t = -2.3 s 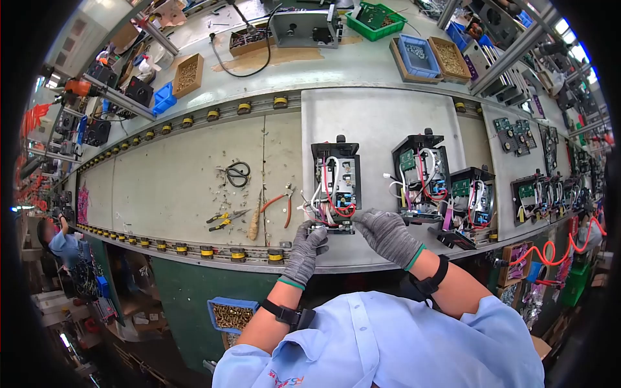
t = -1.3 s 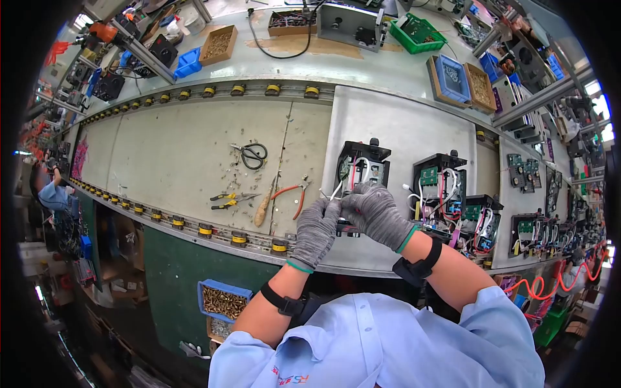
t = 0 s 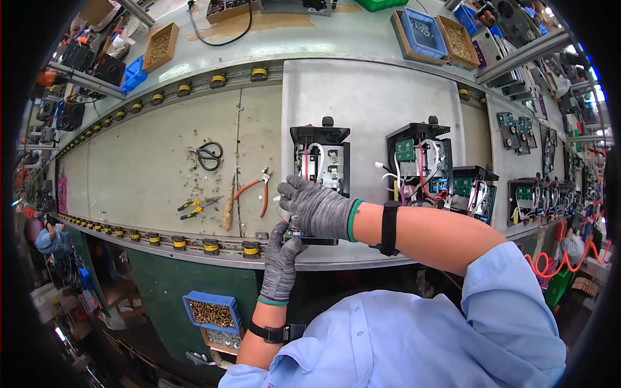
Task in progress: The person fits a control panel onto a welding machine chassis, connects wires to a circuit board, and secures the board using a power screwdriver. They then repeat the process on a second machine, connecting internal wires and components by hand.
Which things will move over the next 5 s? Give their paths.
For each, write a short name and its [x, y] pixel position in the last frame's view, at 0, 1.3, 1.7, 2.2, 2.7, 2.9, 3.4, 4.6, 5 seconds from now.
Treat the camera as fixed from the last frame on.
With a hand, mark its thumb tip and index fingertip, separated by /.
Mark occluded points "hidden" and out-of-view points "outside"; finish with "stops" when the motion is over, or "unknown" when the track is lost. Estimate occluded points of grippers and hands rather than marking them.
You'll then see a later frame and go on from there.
left hand: [297, 238]/[291, 223] [296, 247]/[288, 226] [296, 249]/[287, 227] [295, 248]/[287, 225] [296, 240]/[291, 228] [280, 222]/[278, 220] [294, 208]/[290, 214] [303, 230]/[301, 223] [301, 231]/[304, 227]
right hand: [300, 223]/[294, 210] [302, 222]/[296, 215] [301, 222]/[294, 215] [299, 225]/[292, 213] [306, 226]/[302, 216] [334, 246]/[339, 226] [319, 226]/[308, 216] [328, 216]/[328, 212] [325, 218]/[328, 214]

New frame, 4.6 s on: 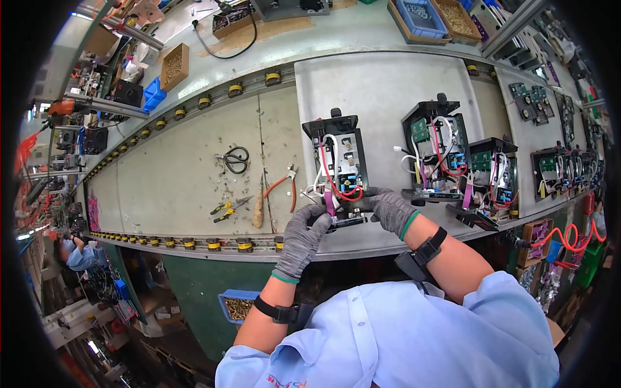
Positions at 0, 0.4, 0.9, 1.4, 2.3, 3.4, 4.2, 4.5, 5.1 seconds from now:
thin red and black wire with connector: hidden hidden hidden hidden [360, 202] [325, 206] [373, 203] [365, 209] [355, 205]
left hand: [327, 216]/[325, 211] [326, 218]/[329, 215] [333, 235]/[333, 213] [334, 232]/[332, 214] [335, 232]/[331, 214] [335, 227]/[328, 219] [330, 227]/[325, 218] stops
right hand: [351, 202]/[352, 198] [348, 203]/[352, 201] [354, 212]/[347, 203] [359, 207]/[350, 203] [371, 200]/[375, 206] [332, 203]/[329, 201] [383, 215]/[387, 210] [375, 219]/[372, 225] [358, 211]/[364, 219]

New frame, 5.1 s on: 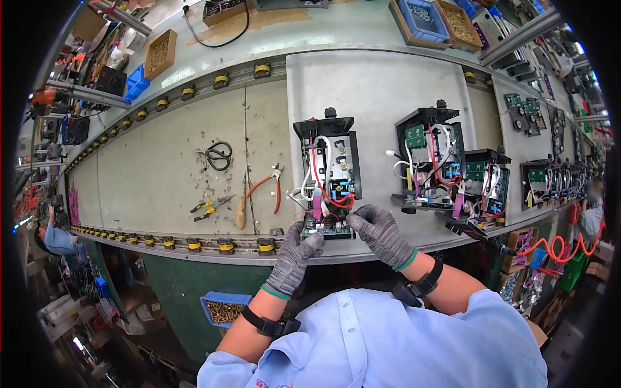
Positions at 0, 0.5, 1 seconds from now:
right hand: [349, 220]/[355, 227] [352, 219]/[354, 225] [351, 215]/[347, 216]

